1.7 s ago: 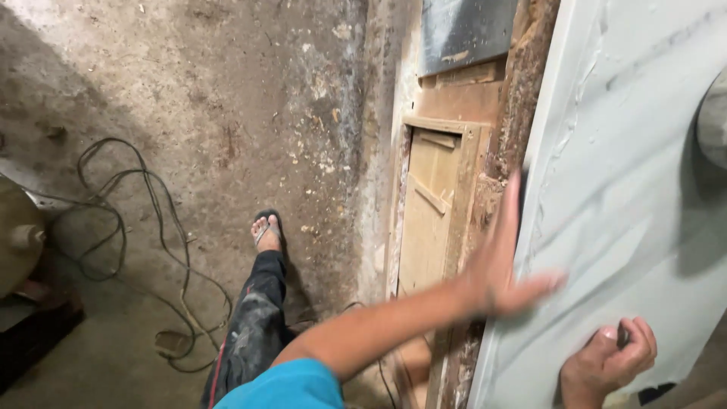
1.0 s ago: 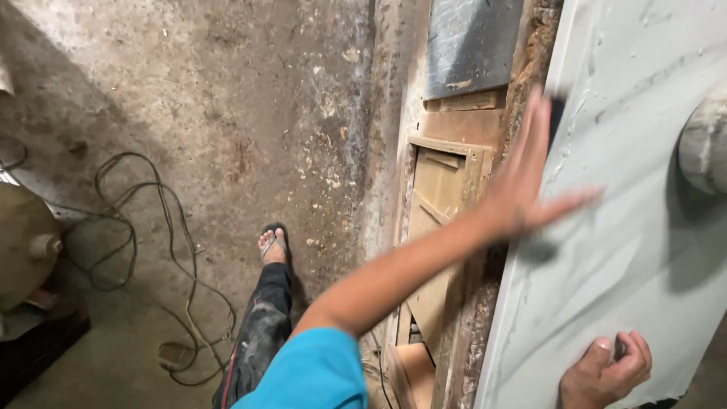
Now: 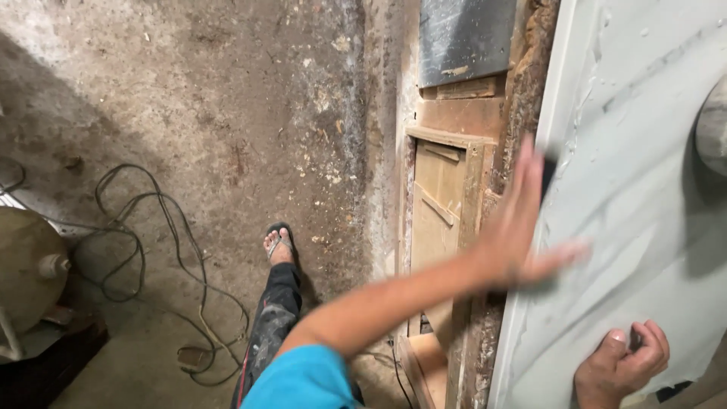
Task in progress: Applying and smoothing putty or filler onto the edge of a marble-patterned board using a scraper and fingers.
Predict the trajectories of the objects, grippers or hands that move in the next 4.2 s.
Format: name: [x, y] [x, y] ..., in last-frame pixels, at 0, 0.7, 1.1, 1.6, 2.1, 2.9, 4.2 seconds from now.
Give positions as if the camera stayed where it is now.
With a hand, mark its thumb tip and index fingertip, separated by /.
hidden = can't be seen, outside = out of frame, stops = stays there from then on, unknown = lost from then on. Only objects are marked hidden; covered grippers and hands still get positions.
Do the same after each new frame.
small black sandpaper piece: [548, 174] [583, 44] [542, 318] [557, 198] hidden hidden [533, 266]
left hand: [585, 251]/[536, 145] [633, 132]/[570, 28] [545, 392]/[527, 322] [556, 242]/[546, 185] outside outside [539, 299]/[519, 248]

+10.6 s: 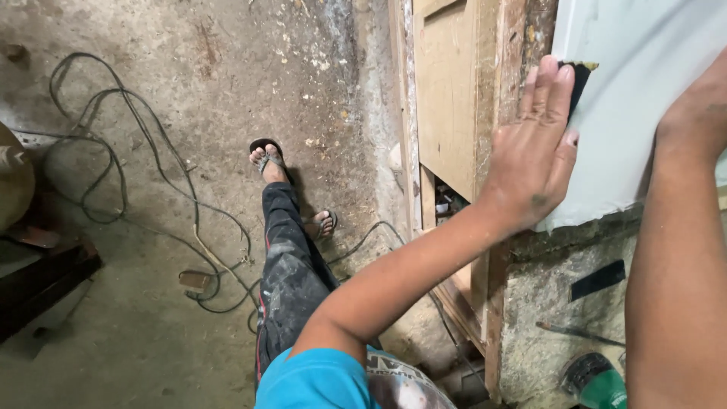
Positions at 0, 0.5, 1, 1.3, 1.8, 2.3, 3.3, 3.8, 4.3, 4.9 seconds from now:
small black sandpaper piece: [578, 82] [575, 151] [559, 253] [578, 60] outside outside outside outside outside outside
left hand: [569, 134]/[556, 66] [564, 186]/[569, 132] [552, 273]/[567, 241] [576, 121]/[562, 55] [619, 52]/outside outside outside outside outside outside

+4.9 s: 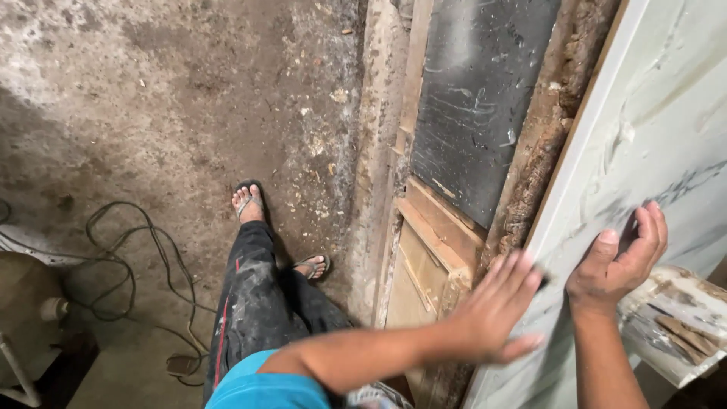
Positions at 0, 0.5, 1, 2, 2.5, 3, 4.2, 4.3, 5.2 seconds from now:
small black sandpaper piece: [542, 279] [554, 259] [543, 281] [525, 316] [525, 330] [516, 306] [529, 313] [505, 366] hidden
left hand: [548, 324]/[548, 256] [568, 315]/[559, 231] unknown
right hand: [615, 237]/[642, 213] [615, 240]/[640, 217] [619, 241]/[647, 219] [608, 241]/[632, 226] [610, 242]/[638, 227] [614, 245]/[638, 227] [621, 247]/[647, 227] [620, 245]/[646, 226] [589, 240]/[628, 224]

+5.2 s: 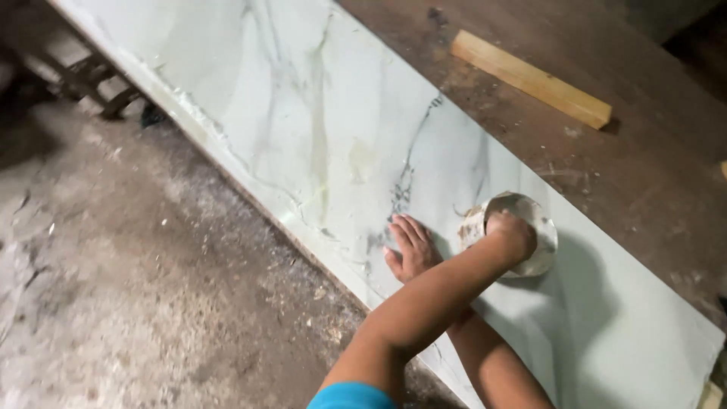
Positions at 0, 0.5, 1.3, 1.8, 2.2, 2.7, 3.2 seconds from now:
small black sandpaper piece: hidden hidden [250, 189] [211, 169] [209, 144] [320, 224] hidden
stained white plastic cup: [511, 235] [511, 235] [511, 235] [511, 235] [511, 235] [511, 235] [493, 235]
left hand: [539, 241]/[528, 244] [529, 227]/[525, 232] [277, 193]/[239, 188] [244, 173]/[216, 172] [247, 152]/[208, 149] [322, 252]/[314, 217] [126, 387]/[130, 351]
right hand: [388, 253]/[390, 229] [380, 243]/[383, 219] [381, 248]/[381, 226] [376, 250]/[380, 229] [375, 250]/[377, 229] [365, 214]/[360, 215] [486, 234]/[501, 254]

